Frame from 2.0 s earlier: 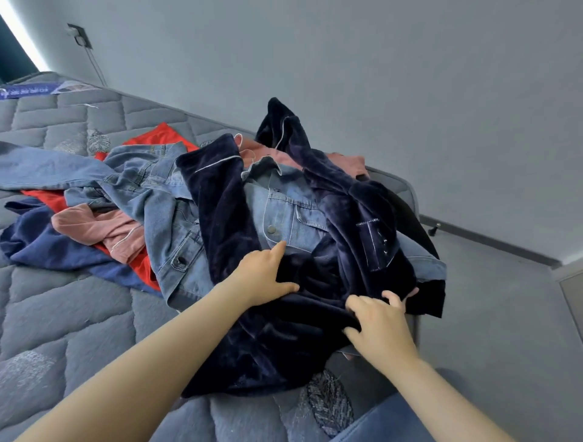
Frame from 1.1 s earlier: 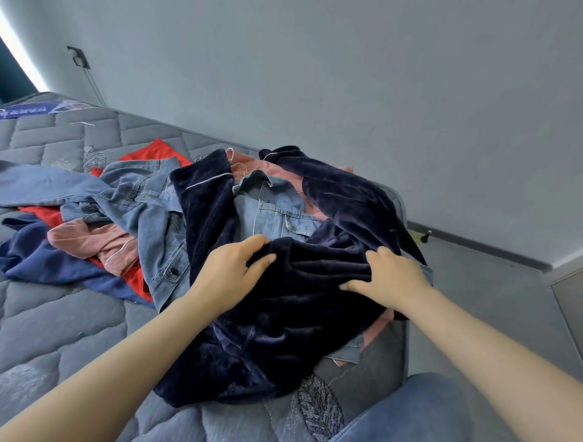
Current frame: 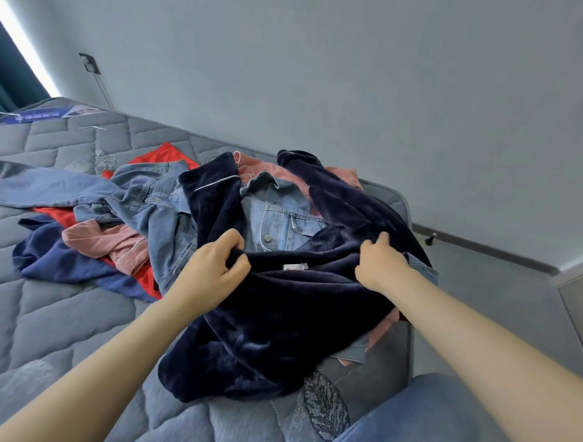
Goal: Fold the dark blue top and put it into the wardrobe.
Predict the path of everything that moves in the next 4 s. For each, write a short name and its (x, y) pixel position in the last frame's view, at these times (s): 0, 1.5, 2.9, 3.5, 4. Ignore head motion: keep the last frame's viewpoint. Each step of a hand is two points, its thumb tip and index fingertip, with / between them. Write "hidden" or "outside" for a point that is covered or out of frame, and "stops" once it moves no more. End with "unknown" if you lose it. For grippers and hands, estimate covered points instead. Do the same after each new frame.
dark blue velvet top: (282, 305) (283, 309) (365, 140) hidden hidden
left hand: (244, 257)/(237, 258) (233, 291)/(239, 278) outside unknown
right hand: (365, 263)/(371, 242) (321, 283)/(308, 269) outside unknown

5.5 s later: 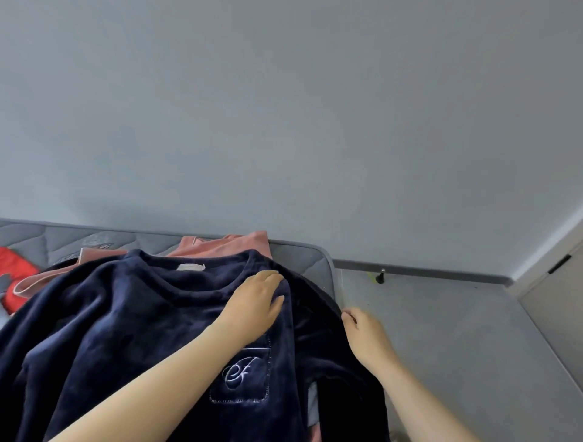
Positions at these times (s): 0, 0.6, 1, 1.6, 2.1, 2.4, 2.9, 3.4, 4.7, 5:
dark blue velvet top: (173, 346) (188, 351) (193, 349) (215, 342) (234, 368) (243, 373) (225, 407) (217, 430) outside outside
left hand: (282, 291)/(283, 268) (282, 310)/(285, 279) (294, 309)/(288, 272) (341, 313)/(321, 268) (348, 268)/(342, 270) (352, 267)/(341, 267) (398, 293)/(398, 262) (393, 247)/(400, 255) outside/(540, 373) (465, 400)/(492, 377)
right hand: (345, 311)/(338, 312) (326, 337)/(332, 341) (374, 283)/(376, 295) (374, 305)/(392, 310) (388, 341)/(396, 335) (442, 336)/(459, 351) (464, 308)/(448, 311) (505, 346)/(496, 350) outside outside/(582, 288)

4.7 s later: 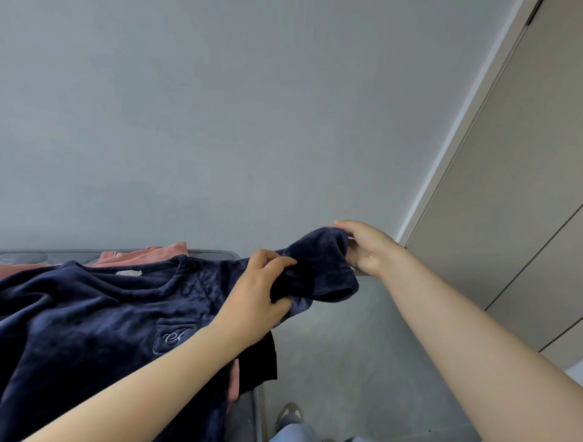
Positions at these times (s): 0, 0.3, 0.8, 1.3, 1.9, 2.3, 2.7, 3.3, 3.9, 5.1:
dark blue velvet top: (128, 351) (121, 347) (115, 345) (112, 384) (109, 395) (109, 372) (101, 396) (70, 426) outside outside
left hand: (287, 293)/(297, 259) (271, 274)/(281, 263) (290, 289)/(273, 281) (220, 241)/(221, 246) (26, 307)/(26, 311) (24, 268)/(31, 263) (11, 320)/(0, 317) outside outside outside
right hand: (331, 230)/(330, 231) (331, 249)/(324, 232) (310, 237)/(309, 237) (275, 247)/(278, 238) (171, 321)/(184, 297) (180, 336)/(191, 320) (164, 343)/(168, 318) outside outside outside

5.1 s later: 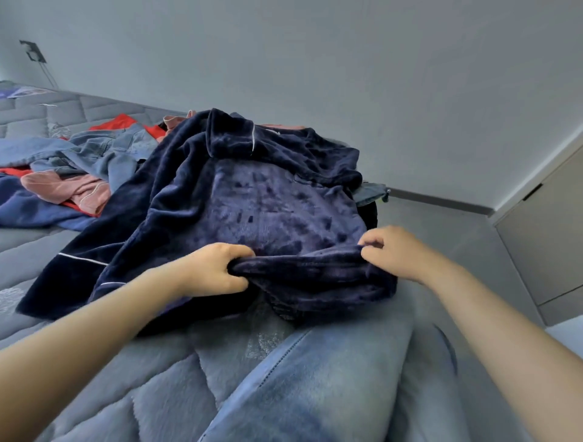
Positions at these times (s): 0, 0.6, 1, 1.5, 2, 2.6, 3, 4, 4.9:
dark blue velvet top: (251, 214) (246, 232) (248, 226) (224, 208) (205, 190) (199, 164) (237, 177) (252, 187) (264, 185)
left hand: (246, 287)/(255, 272) (295, 298)/(301, 297) (241, 217)/(247, 215) (153, 186)/(139, 174) (83, 137)/(86, 145) (101, 64)/(106, 83) (200, 108)/(205, 111) (219, 159)/(217, 134) (252, 136)/(253, 129)
right hand: (364, 252)/(366, 257) (365, 300)/(369, 306) (312, 242)/(304, 240) (214, 169)/(205, 165) (170, 164)/(170, 143) (190, 131)/(185, 121) (273, 130)/(282, 142) (323, 139)/(324, 152) (321, 151)/(339, 145)

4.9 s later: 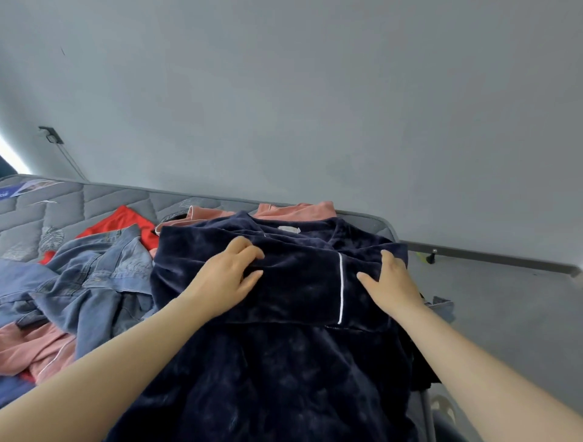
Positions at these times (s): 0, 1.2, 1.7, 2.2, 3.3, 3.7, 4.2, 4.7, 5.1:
dark blue velvet top: (282, 337) (290, 330) (288, 322) (282, 309) (280, 315) (272, 357) outside outside outside
left hand: (261, 271)/(264, 257) (308, 292)/(303, 258) (298, 262)/(287, 247) (281, 268)/(257, 212) (269, 254)/(247, 181) (231, 255)/(228, 224) (190, 365)/(187, 329) outside outside
right hand: (360, 270)/(384, 253) (385, 302)/(392, 299) (347, 291)/(340, 273) (331, 273)/(344, 213) (365, 256)/(392, 266) (368, 281)/(399, 296) (398, 404)/(415, 406) outside outside

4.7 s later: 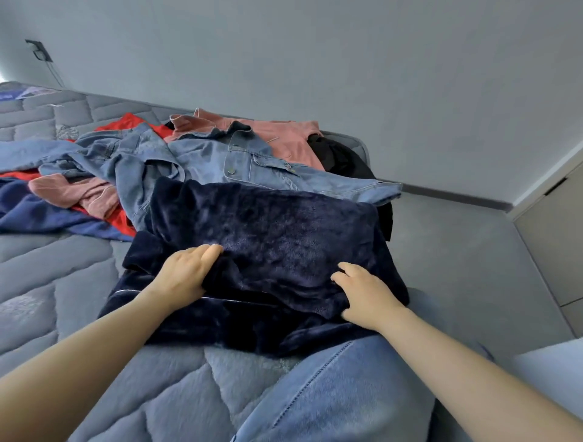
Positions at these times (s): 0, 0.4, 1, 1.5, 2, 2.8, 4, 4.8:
dark blue velvet top: (269, 264) (270, 263) (259, 266) (238, 256) (240, 258) (244, 255) (325, 275) (332, 273)
left hand: (204, 283)/(215, 256) (217, 321)/(213, 292) (184, 210)/(161, 195) (128, 170)/(122, 185) (162, 220)/(152, 232) (153, 205)/(151, 204) (359, 223)/(362, 218) (316, 183)/(304, 190)
right hand: (344, 308)/(333, 278) (335, 308)/(325, 289) (292, 252)/(285, 253) (230, 214)/(240, 183) (230, 217)/(245, 190) (234, 254)/(259, 232) (397, 257)/(392, 258) (395, 239)/(402, 270)

